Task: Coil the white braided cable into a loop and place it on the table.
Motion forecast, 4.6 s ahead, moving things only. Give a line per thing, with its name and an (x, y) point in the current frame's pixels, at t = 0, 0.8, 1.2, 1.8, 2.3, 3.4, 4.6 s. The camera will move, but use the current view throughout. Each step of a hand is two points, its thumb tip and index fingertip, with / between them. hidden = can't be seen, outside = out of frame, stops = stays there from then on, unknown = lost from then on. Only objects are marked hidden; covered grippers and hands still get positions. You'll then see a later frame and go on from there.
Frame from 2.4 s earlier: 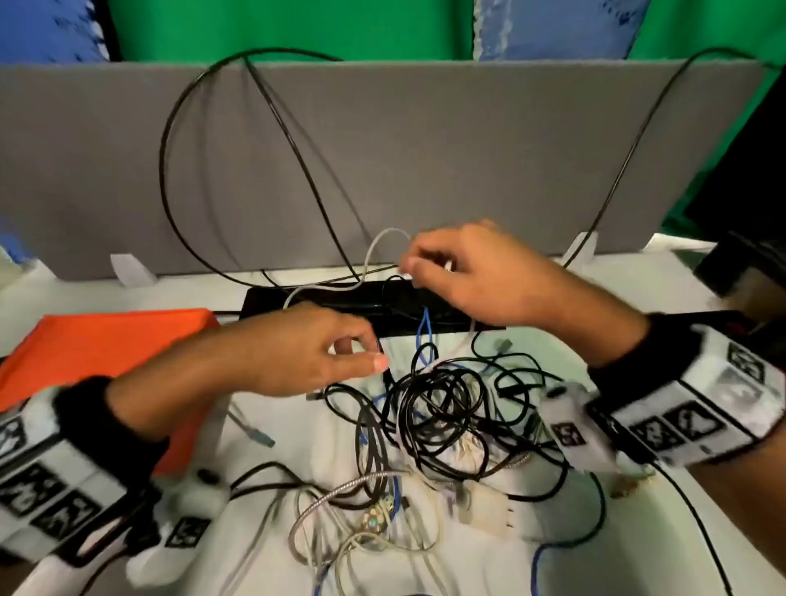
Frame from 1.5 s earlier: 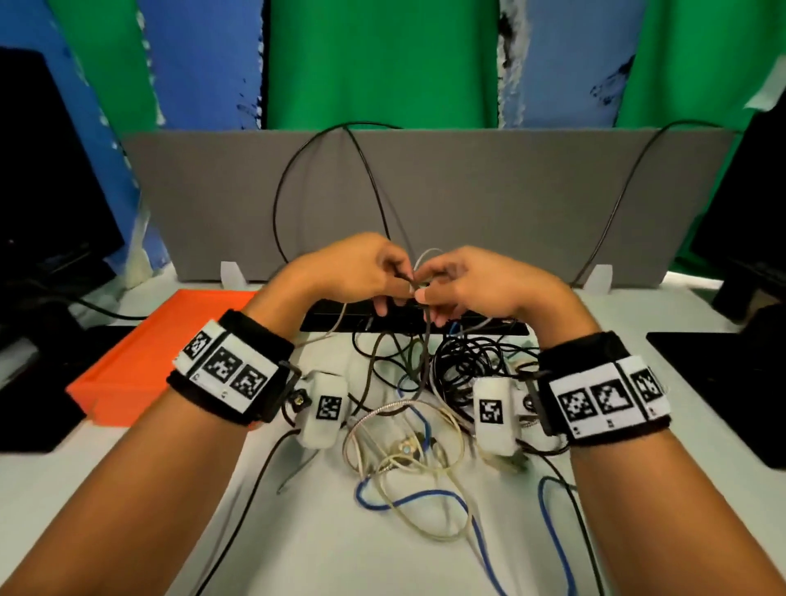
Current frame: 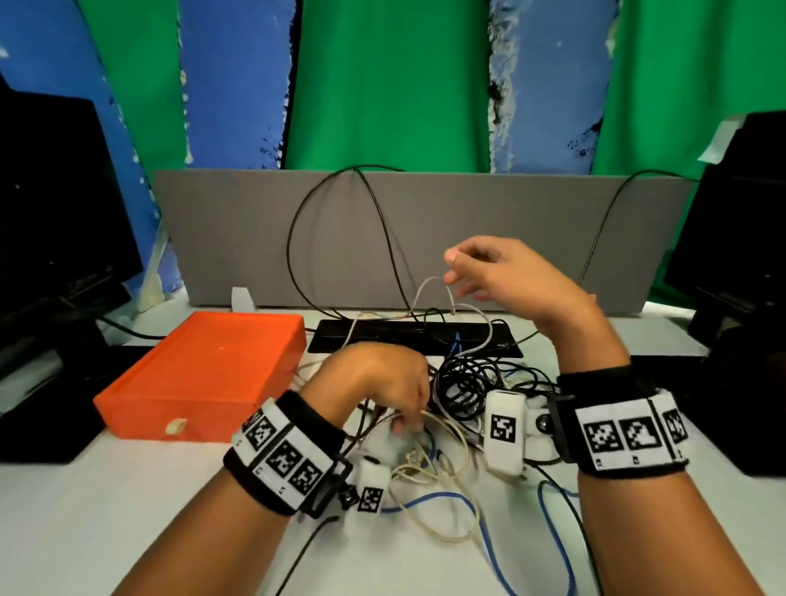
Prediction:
white braided cable: (452, 356) (445, 183) (444, 178) (410, 217) (388, 233) (433, 221) (386, 222)
left hand: (422, 427)/(411, 425) (388, 187)/(393, 218) (401, 207)/(413, 244) (395, 181)/(406, 195) (303, 173)/(314, 184) (419, 215)/(428, 242) (305, 152)/(342, 146)
right hand: (444, 251)/(442, 265) (498, 189)/(471, 209) (501, 181)/(489, 196) (429, 242)/(399, 258) (446, 284)/(456, 220) (449, 214)/(438, 224) (417, 251)/(416, 280)

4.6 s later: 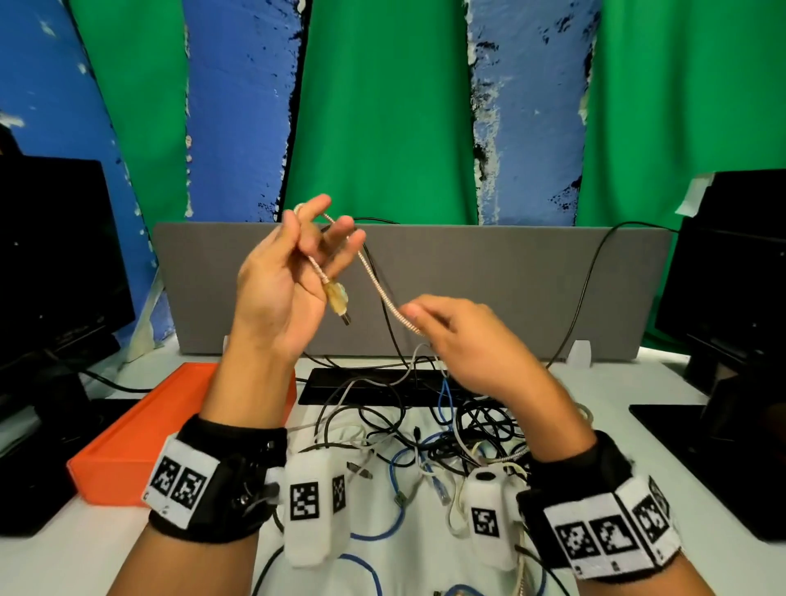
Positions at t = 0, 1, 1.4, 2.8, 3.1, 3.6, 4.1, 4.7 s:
white braided cable: (375, 280) (412, 296) (337, 254) (402, 290) (372, 268) (423, 324) (351, 244) (359, 287)
left hand: (297, 216)/(333, 209) (402, 277)/(401, 325) (275, 208)/(302, 207) (385, 230)/(397, 272) (349, 216)/(395, 208) (417, 312)/(419, 345) (334, 195)/(367, 183) (362, 231)/(395, 225)
right hand: (406, 308)/(405, 337) (457, 256)/(447, 254) (399, 316)/(382, 318) (427, 258)/(420, 305) (410, 301)/(397, 333) (451, 300)/(446, 291) (425, 290)/(418, 318) (412, 295)/(414, 240)

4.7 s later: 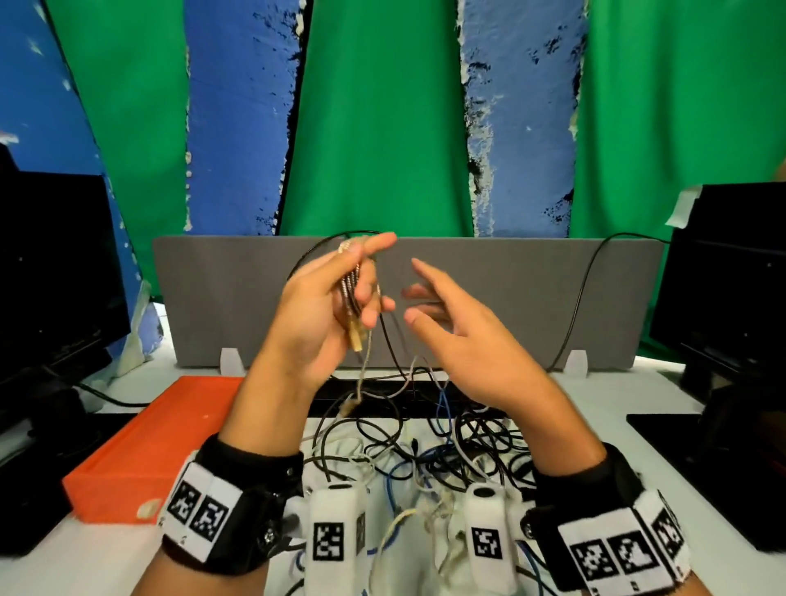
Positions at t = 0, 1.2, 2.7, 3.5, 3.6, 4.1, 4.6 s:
white braided cable: (356, 301) (409, 328) (445, 309) (406, 321) (411, 319) (445, 324) (426, 302)
left hand: (359, 247)/(391, 240) (409, 265)/(406, 307) (431, 297)/(427, 300) (390, 300)/(388, 283) (387, 302)/(388, 276) (444, 276)/(455, 271) (404, 250)/(423, 267)
right hand: (408, 308)/(410, 255) (427, 273)/(402, 313) (451, 269)/(451, 305) (401, 306)/(409, 326) (411, 295)/(417, 321) (449, 274)/(440, 312) (447, 304)/(432, 308)

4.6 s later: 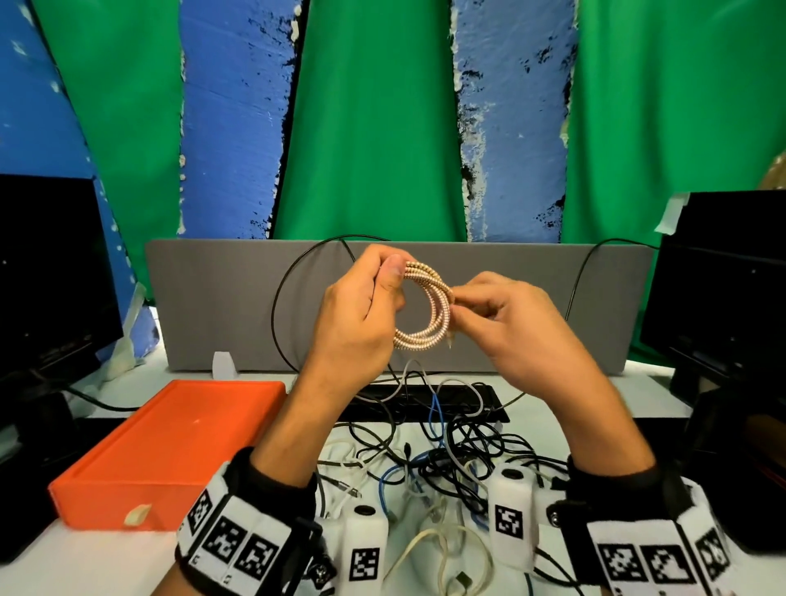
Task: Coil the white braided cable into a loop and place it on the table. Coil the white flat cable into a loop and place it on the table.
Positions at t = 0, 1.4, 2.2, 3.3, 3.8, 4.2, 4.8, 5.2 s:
white braided cable: (418, 307) (397, 309) (380, 331) (301, 402) (302, 420) (308, 421) (323, 424) (323, 424)
white flat cable: (442, 549) (442, 549) (442, 549) (442, 549) (442, 549) (442, 549) (474, 540) (449, 378)
tangle of black, blue and grey cables: (442, 461) (442, 461) (442, 461) (470, 476) (478, 477) (473, 479) (467, 467) (462, 458)
left hand: (396, 255)/(415, 273) (371, 250)/(378, 298) (374, 312)/(380, 317) (316, 383)/(310, 388) (326, 399)/(312, 394) (369, 461)/(353, 451) (410, 496)/(412, 474) (441, 340)/(437, 346)
right hand: (439, 309)/(424, 313) (407, 319)/(380, 309) (420, 303)/(390, 327) (377, 497)/(365, 453) (386, 485)/(378, 444) (391, 446)/(389, 424) (415, 399)/(412, 397) (440, 324)/(432, 344)

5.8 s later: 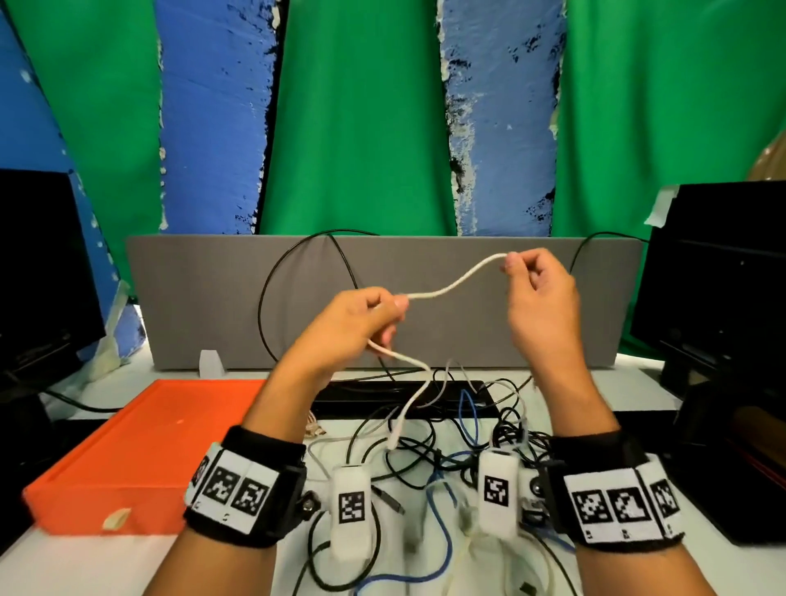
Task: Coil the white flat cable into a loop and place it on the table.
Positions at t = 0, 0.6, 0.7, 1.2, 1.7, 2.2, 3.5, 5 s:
white flat cable: (436, 292) (403, 294) (423, 282) (412, 297) (381, 253) (338, 309) (387, 277) (349, 310)
left hand: (406, 301)/(400, 326) (396, 266)/(391, 308) (406, 288)/(400, 321) (407, 277)/(400, 315) (325, 233)/(368, 219) (290, 220)/(314, 205) (371, 248)/(425, 245) (356, 240)/(379, 254)
right hand: (510, 254)/(500, 268) (431, 269)/(427, 294) (463, 254)/(455, 279) (415, 285)/(407, 283) (408, 290)/(415, 314) (381, 344)/(361, 351) (432, 283)/(415, 296) (382, 355)/(394, 383)

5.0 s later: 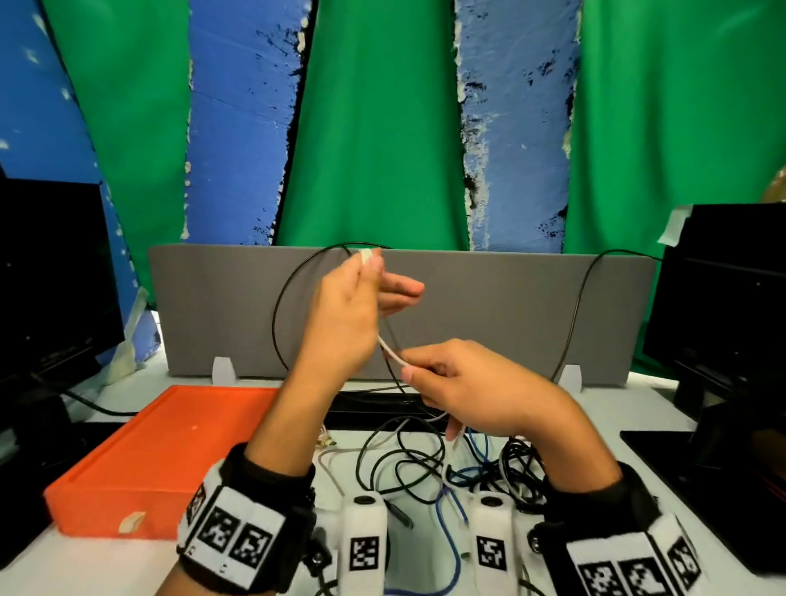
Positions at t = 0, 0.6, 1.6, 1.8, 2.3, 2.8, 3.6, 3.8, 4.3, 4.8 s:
white flat cable: (381, 326) (417, 314) (407, 341) (411, 326) (398, 335) (430, 312) (441, 310) (433, 316) (411, 316) (414, 319)
left hand: (376, 255)/(397, 269) (403, 278)/(416, 301) (415, 312)/(424, 353) (407, 284)/(415, 311) (415, 273)/(396, 311) (412, 272)/(434, 308) (404, 289)/(411, 306) (424, 304)/(417, 304) (417, 300)/(414, 306) (394, 303)/(411, 278)
right hand: (398, 368)/(410, 395) (450, 287)/(437, 299) (436, 300)/(446, 310) (446, 279)/(418, 306) (423, 290)/(403, 320) (438, 278)/(429, 321) (466, 278)/(461, 319) (454, 283)/(450, 323) (422, 293)/(418, 332) (420, 294)/(425, 336)

